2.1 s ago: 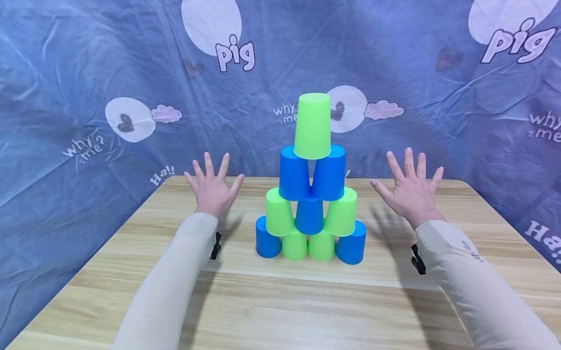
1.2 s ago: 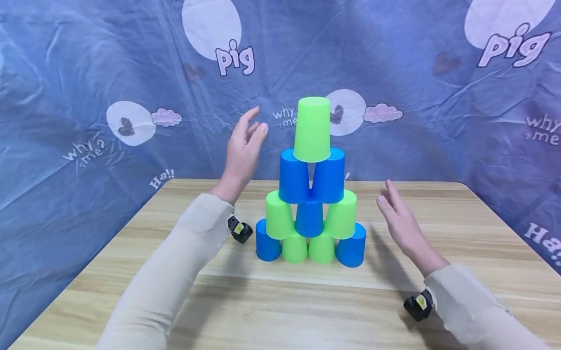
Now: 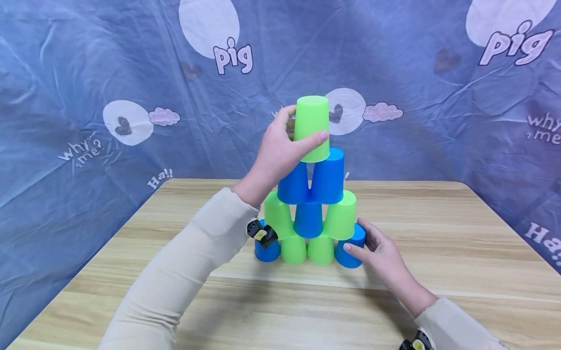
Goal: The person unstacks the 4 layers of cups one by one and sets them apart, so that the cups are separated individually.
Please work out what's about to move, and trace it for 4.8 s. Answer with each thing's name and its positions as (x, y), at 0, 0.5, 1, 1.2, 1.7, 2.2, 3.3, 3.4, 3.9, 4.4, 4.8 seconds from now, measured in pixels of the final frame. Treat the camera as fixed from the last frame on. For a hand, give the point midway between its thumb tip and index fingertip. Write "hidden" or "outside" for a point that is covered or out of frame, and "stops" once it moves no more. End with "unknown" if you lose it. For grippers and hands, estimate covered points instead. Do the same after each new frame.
green plastic cup: (312, 128) (309, 126) (295, 115) (284, 113) (249, 123) (228, 142) (218, 179) (219, 182) (217, 191) (213, 198) (213, 202)
left hand: (320, 117) (317, 118) (302, 106) (291, 104) (254, 114) (231, 135) (221, 175) (221, 178) (219, 189) (213, 197) (213, 201)

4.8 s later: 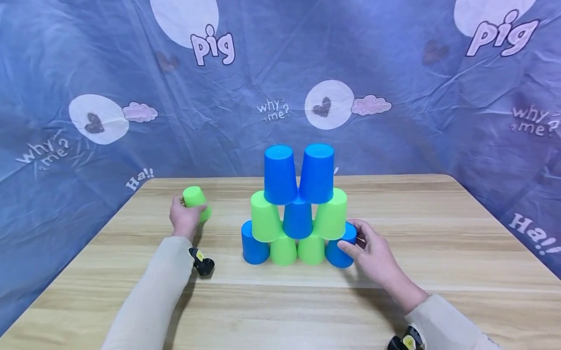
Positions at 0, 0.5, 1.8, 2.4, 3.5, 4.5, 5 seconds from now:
blue plastic cup: (280, 175) (280, 175) (281, 175) (281, 175) (233, 165) (160, 203) (151, 212)
left hand: (197, 202) (194, 201) (286, 157) (288, 157) (237, 146) (165, 182) (155, 194)

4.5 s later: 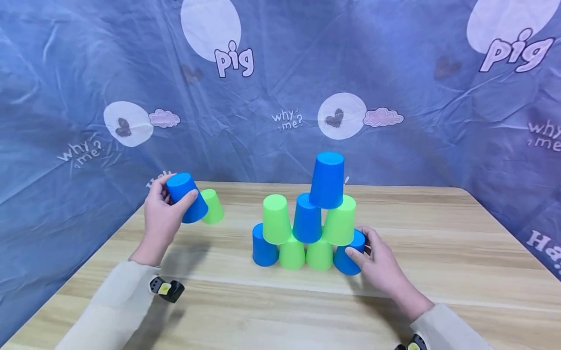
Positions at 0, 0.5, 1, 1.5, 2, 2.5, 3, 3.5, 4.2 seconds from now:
blue plastic cup: (187, 197) (177, 206) (180, 216) (185, 223) stops
left hand: (186, 182) (176, 193) (180, 202) (184, 209) (183, 212) (181, 196) (207, 171) (248, 167) (291, 174)

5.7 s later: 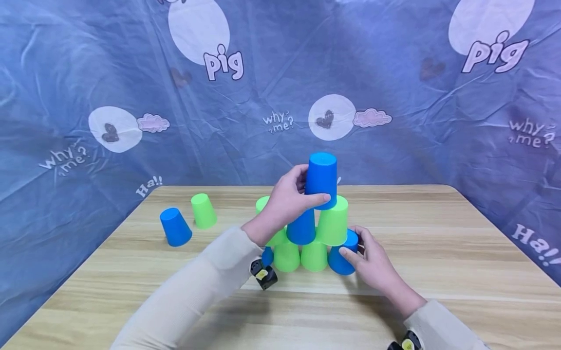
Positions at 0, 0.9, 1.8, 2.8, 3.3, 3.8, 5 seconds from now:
blue plastic cup: (321, 181) (316, 183) (266, 177) (218, 185) (207, 192) (206, 204) (206, 223)
left hand: (326, 179) (321, 181) (269, 176) (219, 185) (208, 193) (207, 205) (203, 226)

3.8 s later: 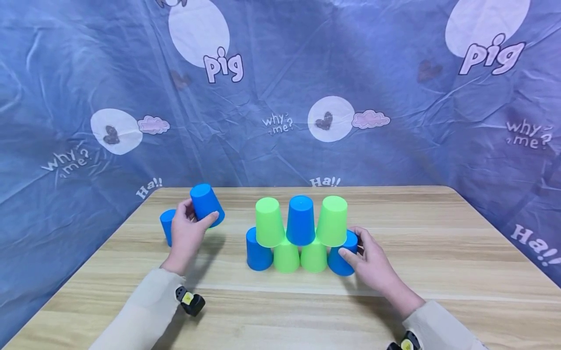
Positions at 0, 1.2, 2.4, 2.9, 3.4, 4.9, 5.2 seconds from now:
blue plastic cup: (207, 205) (208, 222) (210, 225) (211, 221) stops
left hand: (207, 206) (204, 227) (204, 228) (203, 204) (232, 194) (277, 209) (277, 213)

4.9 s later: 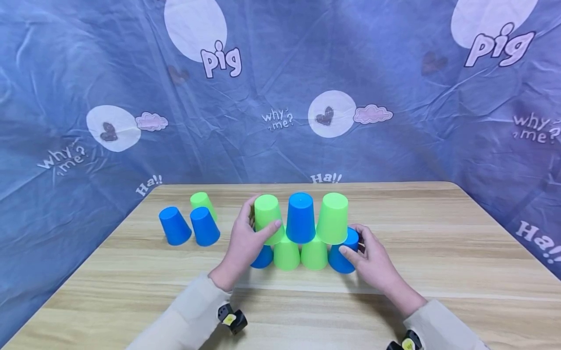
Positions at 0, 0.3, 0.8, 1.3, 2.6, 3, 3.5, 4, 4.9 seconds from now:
green plastic cup: (269, 219) (269, 219) (269, 219) (257, 222) (188, 226) (164, 227) (145, 228) (141, 237) (145, 242)
left hand: (276, 208) (276, 212) (276, 216) (263, 218) (190, 222) (165, 223) (146, 224) (141, 233) (142, 239)

